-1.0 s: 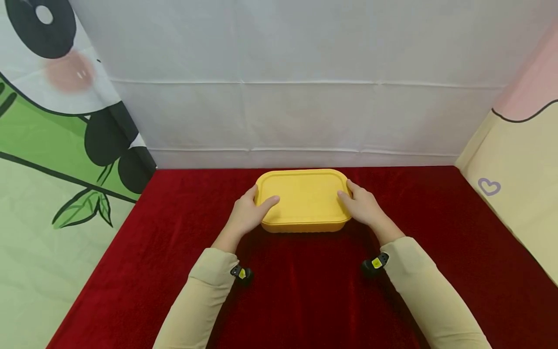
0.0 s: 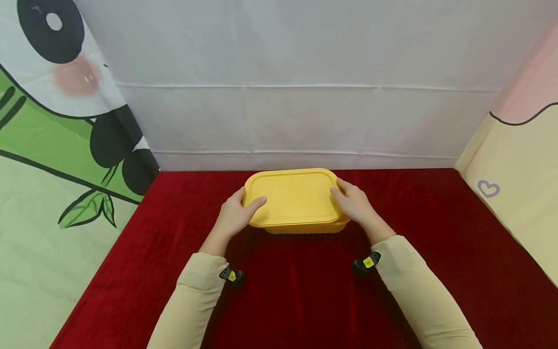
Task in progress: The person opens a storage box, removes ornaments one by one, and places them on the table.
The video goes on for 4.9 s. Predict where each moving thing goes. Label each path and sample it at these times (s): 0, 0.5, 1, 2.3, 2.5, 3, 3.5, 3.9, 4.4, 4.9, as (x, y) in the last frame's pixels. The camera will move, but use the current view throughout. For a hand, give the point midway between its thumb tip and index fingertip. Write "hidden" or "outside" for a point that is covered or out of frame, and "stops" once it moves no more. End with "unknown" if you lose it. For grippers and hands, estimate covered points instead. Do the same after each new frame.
yellow plastic box lid: (292, 198) (281, 199) (270, 200) (234, 208) (228, 210) (214, 213) (199, 219) (200, 227) (202, 232) (201, 232)
left hand: (248, 190) (234, 193) (219, 193) (176, 199) (172, 202) (159, 205) (146, 212) (150, 219) (156, 222) (174, 216)
right hand: (327, 182) (316, 183) (307, 183) (275, 195) (270, 197) (254, 198) (232, 206) (224, 219) (226, 228) (228, 225)

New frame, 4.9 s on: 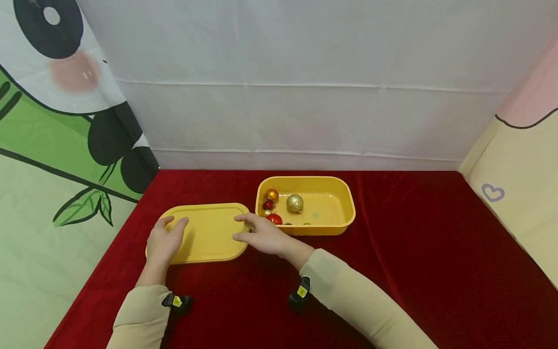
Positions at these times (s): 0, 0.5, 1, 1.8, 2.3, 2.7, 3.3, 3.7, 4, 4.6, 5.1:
left hand: (172, 216) (187, 211) (211, 207) (245, 205) (253, 205) stops
right hand: (226, 226) (235, 219) (254, 212) (283, 205) (293, 202) (291, 198) (288, 194) stops

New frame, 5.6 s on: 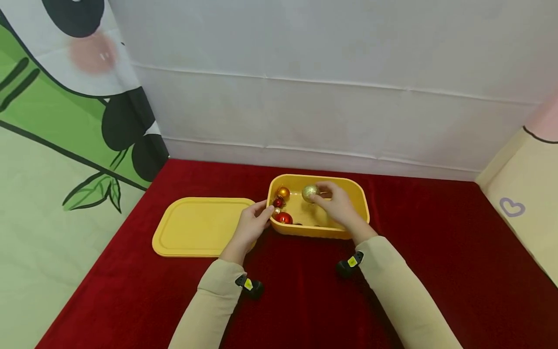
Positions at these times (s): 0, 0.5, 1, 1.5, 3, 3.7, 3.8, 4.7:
gold glitter ball ornament: (310, 194) (323, 193) (342, 194) (360, 197) (408, 198) (423, 204) (423, 205) (418, 217)
right hand: (304, 191) (318, 189) (337, 190) (357, 194) (403, 195) (417, 200) (418, 201) (413, 211)

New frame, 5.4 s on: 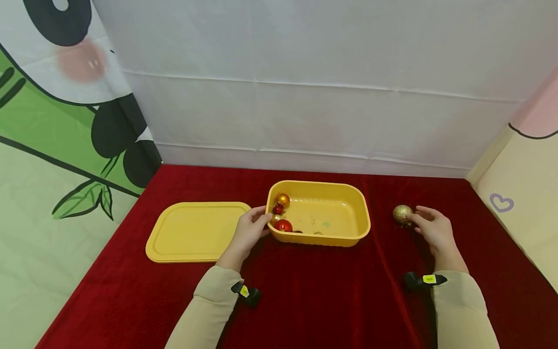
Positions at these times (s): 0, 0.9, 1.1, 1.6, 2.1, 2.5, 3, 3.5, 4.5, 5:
right hand: (402, 209) (402, 200) (402, 199) (394, 201) (373, 201) (360, 200) (343, 203) (319, 207) (291, 218) (283, 227)

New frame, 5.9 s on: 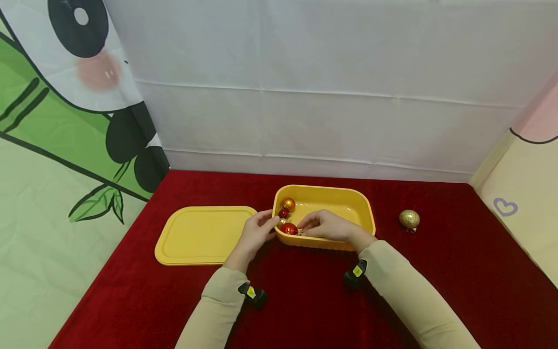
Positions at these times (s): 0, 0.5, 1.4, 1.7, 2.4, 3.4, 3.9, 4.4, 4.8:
small dark red ball ornament: hidden (304, 232) (309, 232) (306, 232) (303, 232) (317, 221) (330, 218) (347, 216) (363, 218)
right hand: (293, 231) (293, 226) (299, 226) (297, 231) (294, 232) (307, 216) (321, 213) (338, 211) (355, 215)

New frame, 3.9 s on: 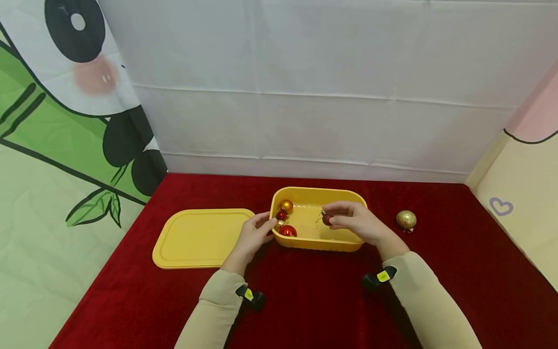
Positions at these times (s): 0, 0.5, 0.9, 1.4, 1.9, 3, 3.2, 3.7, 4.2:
small dark red ball ornament: (328, 219) (344, 217) (360, 219) (383, 213) (413, 213) (405, 235) (406, 235) (399, 233) (399, 233)
right hand: (319, 214) (335, 212) (352, 216) (377, 210) (407, 211) (397, 232) (396, 234) (403, 221) (380, 209)

